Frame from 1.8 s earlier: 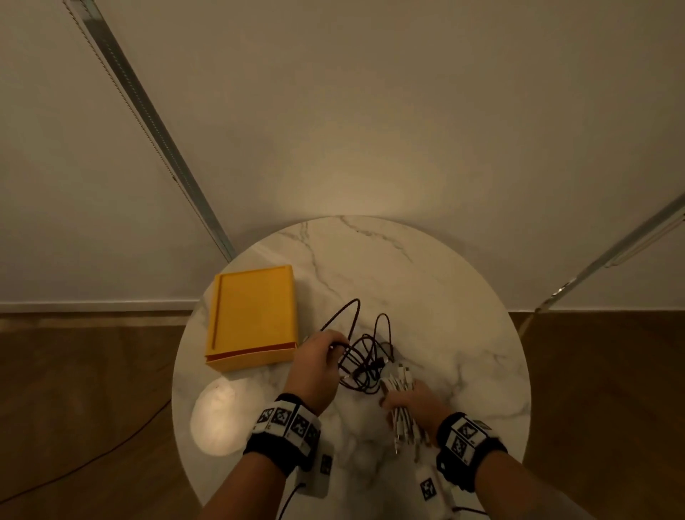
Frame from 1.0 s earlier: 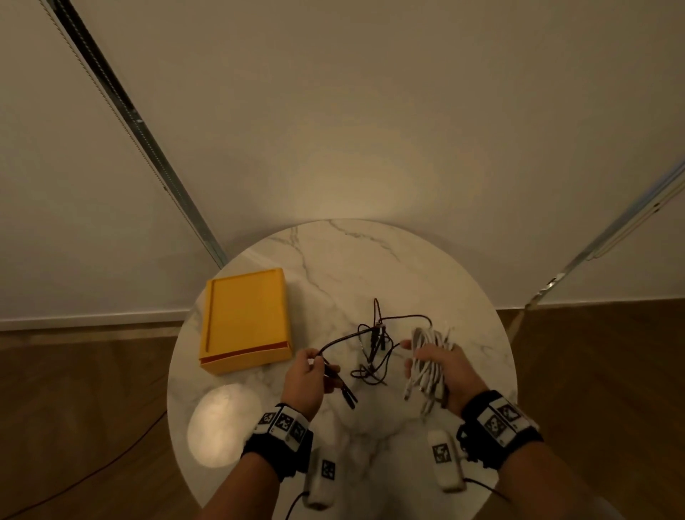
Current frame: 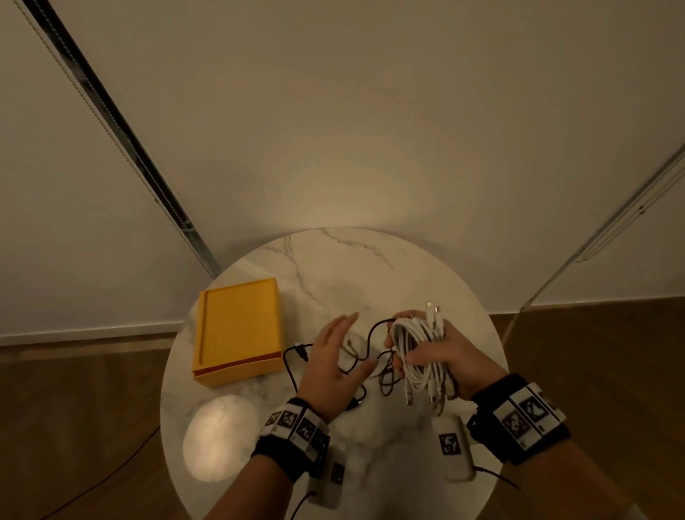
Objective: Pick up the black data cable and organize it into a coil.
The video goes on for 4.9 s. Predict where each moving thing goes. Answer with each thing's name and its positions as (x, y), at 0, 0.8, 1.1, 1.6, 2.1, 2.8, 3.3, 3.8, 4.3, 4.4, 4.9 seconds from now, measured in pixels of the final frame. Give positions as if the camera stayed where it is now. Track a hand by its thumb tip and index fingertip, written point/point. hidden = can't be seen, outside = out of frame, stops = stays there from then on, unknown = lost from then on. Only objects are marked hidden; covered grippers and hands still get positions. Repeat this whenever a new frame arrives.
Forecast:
bundle of white cables: (421, 356) (410, 384) (422, 372) (393, 366) (389, 386) (425, 385) (422, 398) (414, 377) (417, 368) (419, 365) (410, 355)
long black data cable: (379, 354) (304, 308) (343, 313) (365, 335) (345, 323) (280, 324) (317, 329) (325, 326) (314, 349) (309, 345) (283, 381)
left hand: (373, 355)/(360, 319) (221, 273)/(240, 281) (253, 306)/(264, 306) (365, 342)/(364, 359) (307, 300)/(317, 324) (206, 265)/(229, 282) (265, 357)/(274, 321) (348, 321)/(334, 308) (355, 348)/(351, 353) (358, 338)/(360, 343) (369, 377)/(381, 373)
right hand: (403, 358)/(390, 331) (402, 409)/(404, 360) (411, 394)/(414, 364) (386, 391)/(381, 354) (384, 415)/(379, 370) (418, 414)/(418, 376) (413, 421)/(422, 387) (403, 401)/(404, 377) (397, 373)/(401, 359) (400, 366)/(401, 359) (396, 346)/(380, 333)

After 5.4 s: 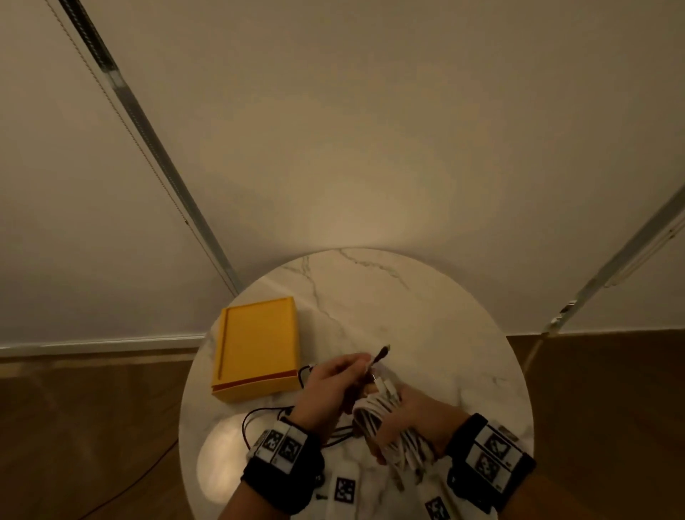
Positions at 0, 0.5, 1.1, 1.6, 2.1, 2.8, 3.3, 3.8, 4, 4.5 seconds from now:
bundle of white cables: (387, 423) (407, 363) (403, 370) (407, 372) (416, 375) (406, 394) (411, 393) (410, 389) (409, 385) (413, 384)
long black data cable: (280, 413) (347, 396) (374, 399) (378, 412) (388, 403) (360, 362) (373, 359) (369, 355) (383, 356) (395, 364)
left hand: (362, 362)/(374, 362) (355, 351)/(363, 343) (382, 354)/(392, 345) (395, 377)/(397, 360) (382, 392)/(380, 383) (382, 403)/(379, 330) (394, 408)/(392, 324) (352, 342)/(349, 352) (366, 343)/(375, 344) (393, 355)/(404, 346)
right hand: (372, 445)/(358, 426) (385, 345)/(389, 344) (376, 345)/(377, 336) (386, 340)/(382, 345) (399, 346)/(393, 346) (385, 374)/(369, 377) (400, 386)/(368, 370) (382, 388)/(370, 363) (378, 365)/(379, 348) (391, 343)/(383, 343)

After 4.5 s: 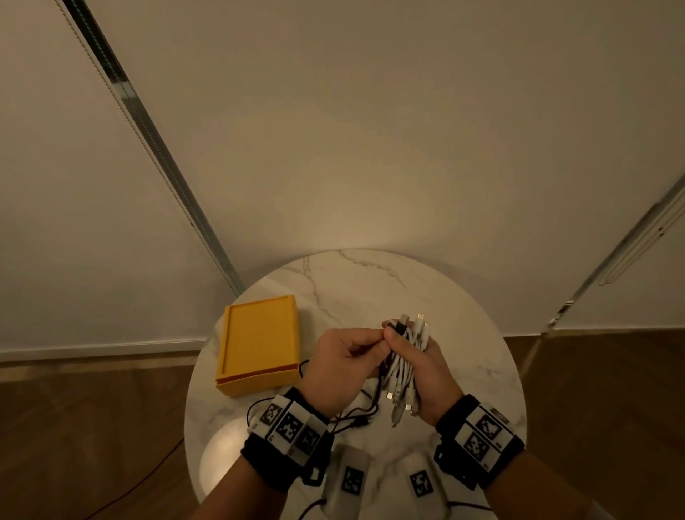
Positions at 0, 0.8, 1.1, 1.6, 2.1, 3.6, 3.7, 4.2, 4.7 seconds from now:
bundle of white cables: (405, 367) (404, 370) (406, 371) (418, 353) (405, 362) (401, 380) (404, 380) (404, 358) (410, 360)
long black data cable: (387, 348) (392, 345) (391, 348) (402, 339) (388, 352) (385, 370) (387, 370) (386, 340) (396, 337)
left hand: (386, 339)/(396, 332) (385, 348)/(389, 341) (384, 352)/(387, 343) (372, 368)/(388, 383) (373, 373)/(373, 343) (354, 332)/(363, 315) (343, 338)/(355, 322) (358, 332)/(359, 350) (382, 336)/(386, 335)
right hand: (384, 328)/(378, 331) (374, 369)/(372, 337) (370, 378)/(375, 337) (394, 340)/(397, 314) (384, 336)/(375, 327) (380, 376)/(356, 358) (383, 377)/(357, 357) (379, 357)/(388, 342) (387, 348)/(389, 324)

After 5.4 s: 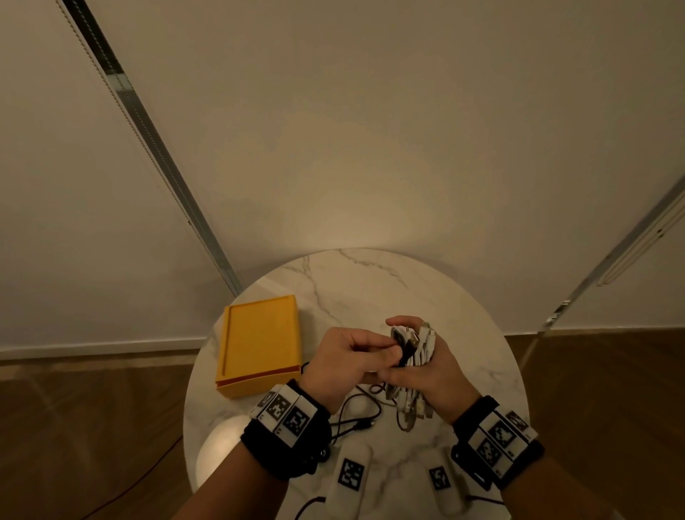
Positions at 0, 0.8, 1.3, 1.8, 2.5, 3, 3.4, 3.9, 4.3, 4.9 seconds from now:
bundle of white cables: (415, 370) (421, 365) (428, 361) (431, 365) (415, 373) (404, 382) (391, 396) (389, 392) (395, 384) (406, 373)
long black data cable: (404, 346) (408, 339) (415, 338) (412, 346) (395, 358) (387, 374) (375, 389) (370, 383) (377, 372) (389, 351)
left hand: (397, 352)/(401, 344) (399, 338)/(406, 335) (393, 371)/(394, 360) (378, 379)/(377, 376) (382, 383)/(385, 338) (379, 402)/(380, 339) (358, 340)/(375, 357) (346, 329)/(343, 325) (322, 321)/(323, 298) (351, 329)/(360, 344)
right hand: (380, 374)/(388, 327) (393, 351)/(392, 328) (408, 338)/(406, 315) (418, 348)/(394, 323) (406, 375)/(374, 358) (386, 376)/(356, 354) (370, 393)/(339, 372) (365, 395)/(342, 373) (370, 388)/(356, 355) (375, 362)/(382, 343)

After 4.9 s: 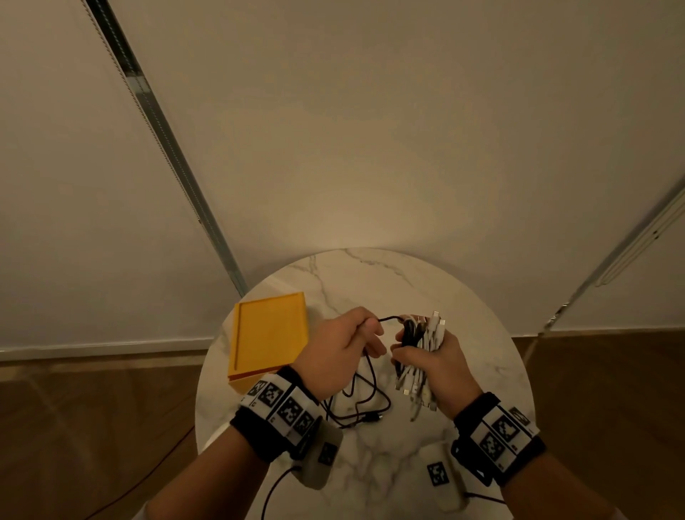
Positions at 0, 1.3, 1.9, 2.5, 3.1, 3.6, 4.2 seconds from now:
long black data cable: (406, 341) (400, 341) (411, 331) (401, 346) (400, 348) (405, 347) (402, 361)
left hand: (370, 319)/(378, 334) (406, 368)/(400, 334) (381, 344)/(387, 357) (393, 365)/(391, 332) (386, 356)/(385, 324) (389, 358)/(388, 316) (381, 351)/(389, 353)
right hand: (392, 351)/(398, 334) (386, 352)/(378, 346) (407, 330)/(405, 312) (398, 341)/(384, 338) (396, 340)/(380, 334) (414, 331)/(382, 332) (404, 352)/(376, 349)

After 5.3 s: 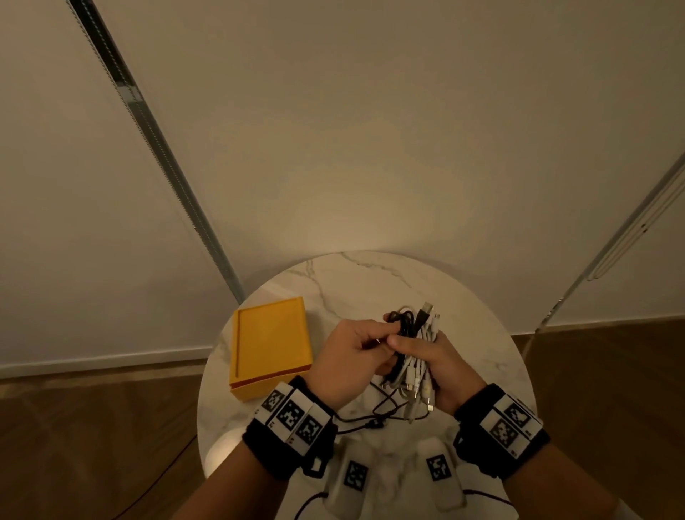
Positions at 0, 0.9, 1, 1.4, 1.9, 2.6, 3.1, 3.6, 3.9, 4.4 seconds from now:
bundle of white cables: (420, 360) (424, 356) (423, 355) (417, 371) (415, 378) (423, 360) (423, 358) (441, 356) (453, 347) (444, 346)
long black data cable: (404, 335) (409, 333) (409, 332) (396, 353) (397, 363) (407, 338) (410, 333) (434, 330) (442, 327) (435, 323)
left hand: (391, 340)/(411, 330) (379, 361)/(392, 385) (381, 362)/(390, 394) (383, 369)/(380, 328) (392, 390)/(386, 323) (388, 348)/(408, 336) (397, 348)/(410, 329) (405, 368)/(407, 351) (374, 367)/(378, 373) (382, 385)/(382, 394)
right hand: (388, 340)/(381, 321) (402, 333)/(400, 326) (398, 334)/(397, 322) (394, 349)/(381, 344) (397, 361)/(367, 342) (397, 342)/(405, 327) (390, 339)/(401, 323) (417, 339)/(429, 317) (429, 335)/(444, 311) (419, 330)/(435, 306)

